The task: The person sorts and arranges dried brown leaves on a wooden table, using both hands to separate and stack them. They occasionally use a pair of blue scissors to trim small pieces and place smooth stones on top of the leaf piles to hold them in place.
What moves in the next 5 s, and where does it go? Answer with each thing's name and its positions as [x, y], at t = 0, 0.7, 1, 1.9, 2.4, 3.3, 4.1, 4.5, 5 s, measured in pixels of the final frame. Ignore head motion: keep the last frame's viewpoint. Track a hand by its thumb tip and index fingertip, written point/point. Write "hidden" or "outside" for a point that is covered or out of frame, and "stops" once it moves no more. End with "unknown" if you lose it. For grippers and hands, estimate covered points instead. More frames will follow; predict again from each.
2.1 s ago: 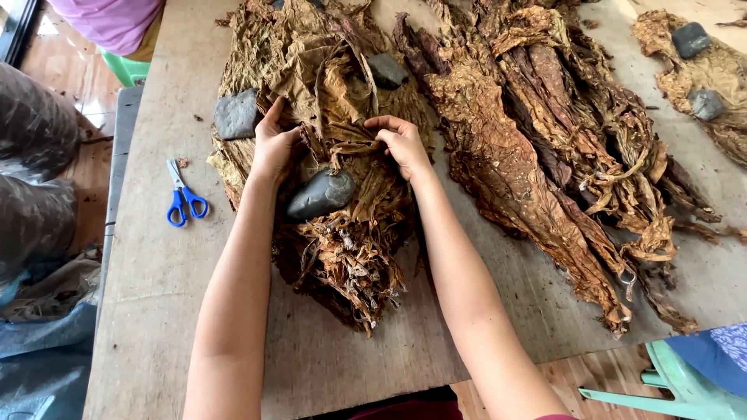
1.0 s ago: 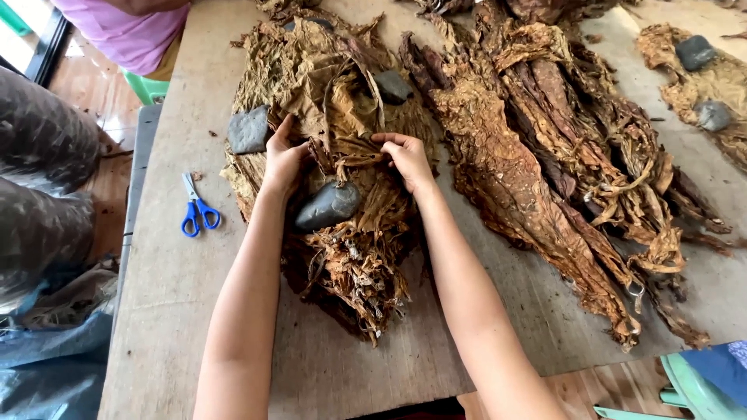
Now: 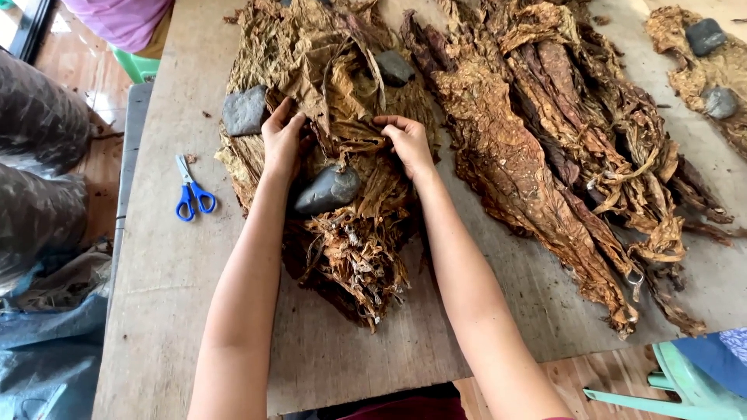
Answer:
large dried brown leaf: [333, 84] [334, 89] [333, 89] [332, 89] [338, 88] [341, 88] [338, 94] [316, 95] [291, 78]
left hand: [301, 112]/[285, 98] [305, 119]/[286, 101] [304, 101]/[285, 101] [306, 99]/[286, 98] [289, 99]/[289, 98] [291, 89]/[275, 88] [324, 123]/[285, 68] [309, 107]/[249, 57] [288, 100]/[232, 59]
right hand: [384, 132]/[375, 119] [386, 130]/[378, 121] [386, 130]/[377, 121] [386, 129]/[376, 121] [389, 129]/[378, 121] [388, 129]/[377, 121] [395, 108]/[394, 97] [362, 131]/[359, 113] [327, 226]/[336, 182]

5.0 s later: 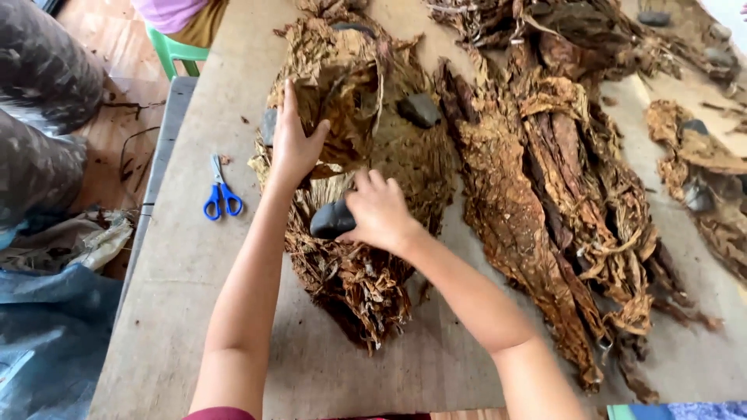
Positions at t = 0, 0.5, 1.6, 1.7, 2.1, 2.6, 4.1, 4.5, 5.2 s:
large dried brown leaf: [336, 105] [365, 103] [348, 142] [341, 131] [342, 118] [335, 116] [350, 119] [360, 112] [345, 121]
large smooth dark oblong stone: [335, 218] [444, 113] [355, 216] [355, 213] [352, 206] stops
squarish flat grey stone: [270, 126] [270, 126] [270, 126] [270, 126] [270, 126] [270, 126] [270, 126] [289, 127] [296, 49]
left hand: [328, 122]/[285, 77] [380, 137]/[314, 92] [297, 221]/[297, 196] [287, 198]/[288, 174] [325, 127]/[315, 110] [284, 107]/[294, 82] [310, 130]/[324, 97] [355, 169]/[370, 152] [275, 125]/[276, 98]
right hand: [340, 242]/[355, 203] [473, 111]/[411, 105] [345, 232]/[358, 188] [345, 207]/[358, 170] [317, 170]/[330, 127] [308, 148]/[327, 113] [334, 144]/[344, 122] [299, 151]/[302, 107] [290, 91]/[303, 40]

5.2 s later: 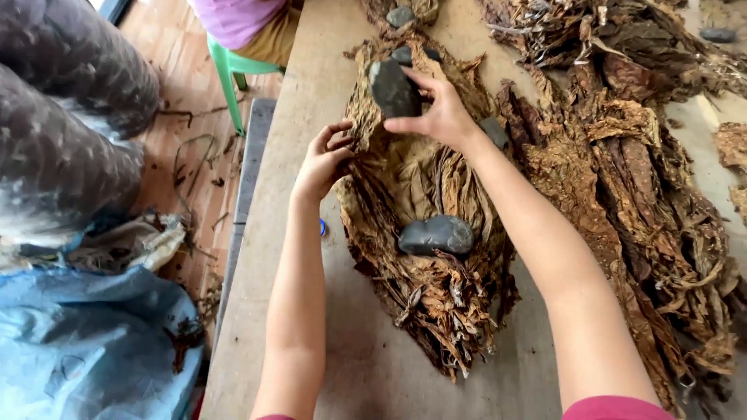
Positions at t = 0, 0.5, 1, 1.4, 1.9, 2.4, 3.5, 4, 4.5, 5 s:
large dried brown leaf: [423, 152] [409, 142] [405, 149] [411, 163] [415, 155] [453, 136] [477, 143] [444, 119] [442, 121] [430, 144]
large smooth dark oblong stone: [435, 237] [435, 237] [435, 237] [425, 228] [414, 218] [414, 218] [414, 218] [414, 218] [414, 218] [423, 218]
squarish flat grey stone: [394, 90] [372, 162] [357, 143] stops
small rough grey stone: [493, 133] [493, 133] [493, 133] [493, 133] [493, 133] [493, 133] [528, 78] [483, 146] [492, 149] [486, 151]
left hand: [351, 152]/[354, 127] [339, 168]/[354, 131] [341, 165]/[349, 130] [362, 218]/[371, 217] [368, 209]/[370, 203] [449, 155]/[441, 132] [545, 90]/[533, 69] [484, 165]/[507, 140] [470, 178]/[468, 158] [409, 242]/[427, 192]
right hand: [384, 129]/[392, 76] [376, 192]/[372, 140] [392, 215]/[399, 203] [418, 251]/[421, 216] [431, 150]/[451, 144] [494, 158]/[501, 146] [509, 179]/[503, 150] [503, 174]/[498, 143] [508, 170]/[508, 135] [492, 230]/[479, 224]

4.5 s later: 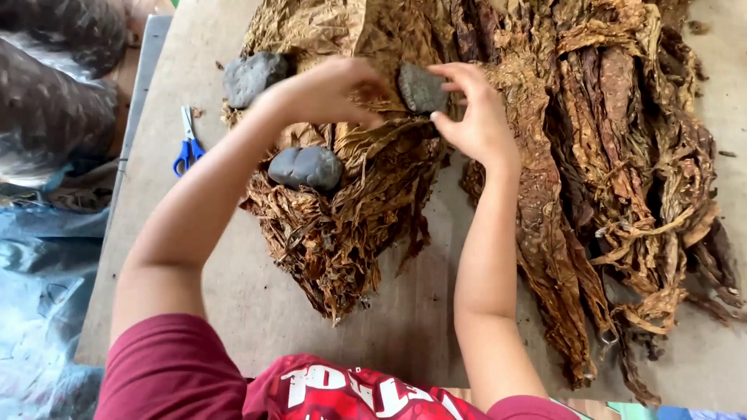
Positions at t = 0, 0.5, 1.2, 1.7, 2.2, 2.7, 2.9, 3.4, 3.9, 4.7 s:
large dried brown leaf: [344, 52] [341, 83] [335, 71] [346, 49] [353, 61] [343, 68] [343, 79] [352, 84] [344, 85] [356, 87]
large smooth dark oblong stone: [305, 168] [312, 179] [373, 175] [343, 167] stops
left hand: [383, 127]/[388, 101] [292, 207]/[324, 146] [364, 191]/[386, 155] [388, 77]/[381, 44] [349, 10]/[357, 34] outside outside outside outside outside
right hand: [431, 116]/[428, 69] [416, 191]/[401, 183] [417, 211]/[409, 194] outside outside outside outside [370, 4]/outside outside outside

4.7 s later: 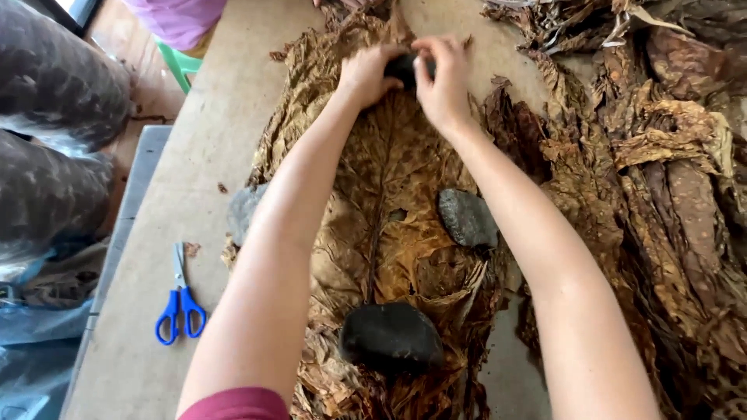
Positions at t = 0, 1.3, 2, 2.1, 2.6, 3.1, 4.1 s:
large dried brown leaf: [379, 192] [344, 170] [313, 193] [301, 197] [256, 205] [299, 250] [338, 210]
large smooth dark oblong stone: [390, 337] [390, 337] [390, 337] [390, 337] [390, 337] [387, 292] [284, 301]
squarish flat grey stone: [246, 213] [241, 211] [298, 106] [281, 110] stops
flat dark oval stone: [407, 68] [382, 50] stops
left hand: [397, 83]/[406, 51] [267, 118]/[260, 110] [261, 128]/[269, 102] [260, 129]/[260, 99] [235, 120]/[223, 88] [260, 322]/[270, 310] [280, 219]/[284, 173]
right hand: [418, 57]/[413, 45] [262, 241]/[260, 176] [287, 130]/[321, 83] [269, 131]/[299, 83] [207, 327]/[232, 250] [391, 325]/[383, 273] [283, 330]/[289, 273]

